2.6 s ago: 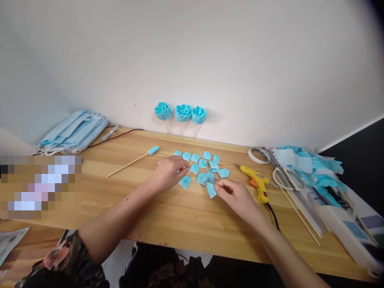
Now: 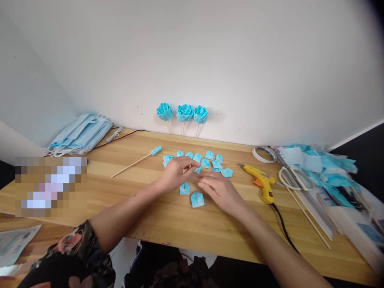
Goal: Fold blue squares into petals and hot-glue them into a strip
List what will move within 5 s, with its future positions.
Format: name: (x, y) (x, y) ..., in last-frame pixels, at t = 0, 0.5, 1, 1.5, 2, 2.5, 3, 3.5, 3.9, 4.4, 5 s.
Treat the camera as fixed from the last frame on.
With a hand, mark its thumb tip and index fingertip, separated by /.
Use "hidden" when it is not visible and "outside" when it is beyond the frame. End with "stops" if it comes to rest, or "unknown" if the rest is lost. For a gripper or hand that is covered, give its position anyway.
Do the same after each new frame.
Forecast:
folded blue petal: (227, 180) (219, 192) (213, 181) (206, 185) (205, 212) stops
folded blue petal: (198, 170) (198, 170) (198, 170) (198, 170) (198, 170) (198, 170) (196, 168) (205, 159) (203, 165) (204, 170) (207, 189)
left hand: (195, 167)/(200, 169) (204, 200)/(202, 202) (207, 185)/(203, 185) (205, 179)/(201, 186) (196, 165)/(196, 171) (191, 158)/(190, 168) (188, 154)/(188, 163) (195, 162)/(197, 163) (196, 163)/(193, 169) (195, 163)/(193, 168) (178, 151)/(179, 154)
right hand: (201, 182)/(196, 187) (219, 187)/(219, 186) (213, 177)/(211, 169) (212, 179)/(208, 181) (214, 195)/(212, 201) (232, 169)/(226, 169) (202, 172)/(201, 173) (209, 162)/(210, 166) (209, 161)/(206, 166) (207, 169)/(205, 170) (210, 167)/(204, 169)

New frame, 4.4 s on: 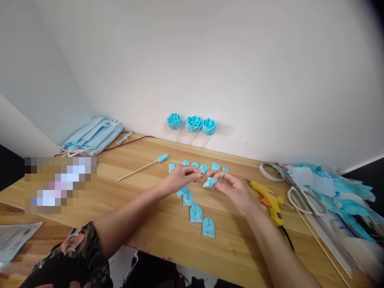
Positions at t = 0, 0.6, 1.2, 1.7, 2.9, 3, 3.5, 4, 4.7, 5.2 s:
folded blue petal: (210, 182) (211, 203) stops
folded blue petal: hidden hidden hidden hidden (202, 174) (200, 173) (204, 177) (204, 178) (204, 182) (204, 182)
left hand: (201, 175)/(198, 180) (184, 161)/(184, 164) (200, 169)/(203, 167) (184, 153)/(191, 152) (199, 179)/(198, 179) (198, 177)/(196, 181) (199, 179)/(196, 183) (200, 181)/(195, 186) stops
right hand: (213, 182)/(211, 183) (215, 180)/(209, 181) (242, 167)/(236, 164) (216, 172)/(211, 166) (204, 178)/(203, 177) (203, 179)/(203, 177) (209, 176)/(205, 169) (210, 174)/(204, 169) (206, 178)/(203, 172) (206, 178)/(203, 172)

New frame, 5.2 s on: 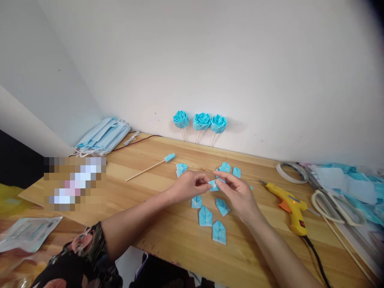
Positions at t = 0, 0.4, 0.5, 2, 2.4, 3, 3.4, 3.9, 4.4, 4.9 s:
folded blue petal: (223, 206) (223, 206) (223, 206) (223, 206) (223, 206) (223, 206) (223, 206) (222, 206) (219, 189) (218, 185)
folded blue petal: (214, 185) (227, 177) (231, 175) (216, 178) (224, 176) hidden hidden hidden hidden hidden
left hand: (210, 186)/(207, 189) (204, 175)/(203, 178) (203, 171)/(200, 175) (209, 181)/(206, 185) (203, 171)/(208, 170) (191, 160)/(196, 157) (192, 161)/(197, 159) (195, 164)/(199, 163) (210, 181)/(213, 180) (210, 187)/(210, 191)
right hand: (216, 180)/(212, 173) (230, 172)/(227, 166) (233, 170)/(230, 166) (226, 180)/(225, 180) (231, 176)/(233, 176) (245, 172)/(239, 164) (254, 169)/(245, 162) (221, 196)/(218, 198) (222, 185)/(223, 186) (223, 179)/(220, 174)

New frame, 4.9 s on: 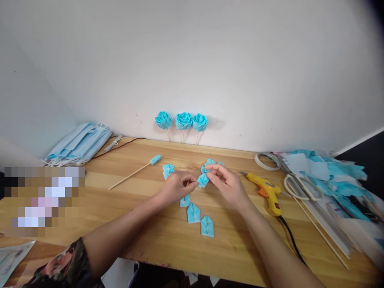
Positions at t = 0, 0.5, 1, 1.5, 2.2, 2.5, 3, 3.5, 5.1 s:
folded blue petal: (203, 181) (191, 177) (181, 174) (173, 171) (194, 192) (198, 185) (196, 182) (196, 180) (203, 182)
folded blue petal: hidden (173, 181) (173, 181) (171, 184) (196, 197) (208, 203) stops
left hand: (196, 183)/(196, 188) (166, 158)/(165, 164) (162, 166)/(162, 170) (169, 167)/(169, 168) (188, 190)/(189, 191) (191, 186)/(191, 188) (190, 183)/(188, 184) (190, 182)/(187, 181) (202, 184)/(198, 192)
right hand: (207, 175)/(204, 170) (214, 169)/(212, 170) (211, 172)/(208, 172) (177, 189)/(171, 184) (196, 209)/(196, 213) (212, 203)/(208, 203) outside outside unknown

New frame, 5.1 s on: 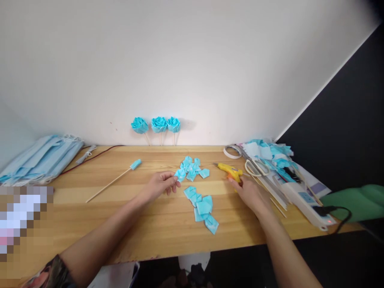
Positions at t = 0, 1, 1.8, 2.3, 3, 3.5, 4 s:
yellow hot glue gun: hidden (212, 164) (203, 172) stops
folded blue petal: (181, 174) (175, 168) (175, 169) stops
left hand: (180, 177)/(179, 185) (174, 169)/(174, 178) (173, 171)/(174, 179) stops

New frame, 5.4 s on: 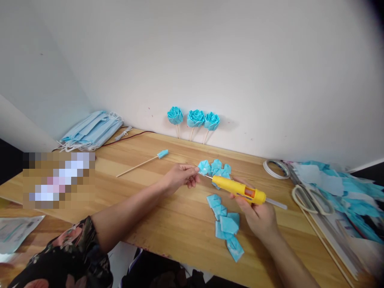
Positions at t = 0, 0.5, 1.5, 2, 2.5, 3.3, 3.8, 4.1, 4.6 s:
yellow hot glue gun: (241, 190) (240, 190) (269, 179) (272, 191) stops
folded blue petal: (204, 167) (205, 168) (200, 162) (204, 168) (204, 171) (206, 177) (207, 178) stops
folded blue petal: (214, 201) (214, 201) (214, 201) (214, 201) (212, 201) (210, 189) stops
left hand: (202, 168)/(199, 177) (203, 169)/(200, 178) (198, 163)/(194, 173) (201, 167)/(197, 179) (203, 169)/(198, 179) (203, 174)/(199, 185) (204, 175)/(201, 186) stops
right hand: (237, 194)/(231, 198) (237, 194)/(233, 197) (264, 183)/(264, 195) (252, 192)/(251, 197) (220, 195)/(218, 197) (216, 186)/(218, 187) (216, 185)/(218, 176) stops

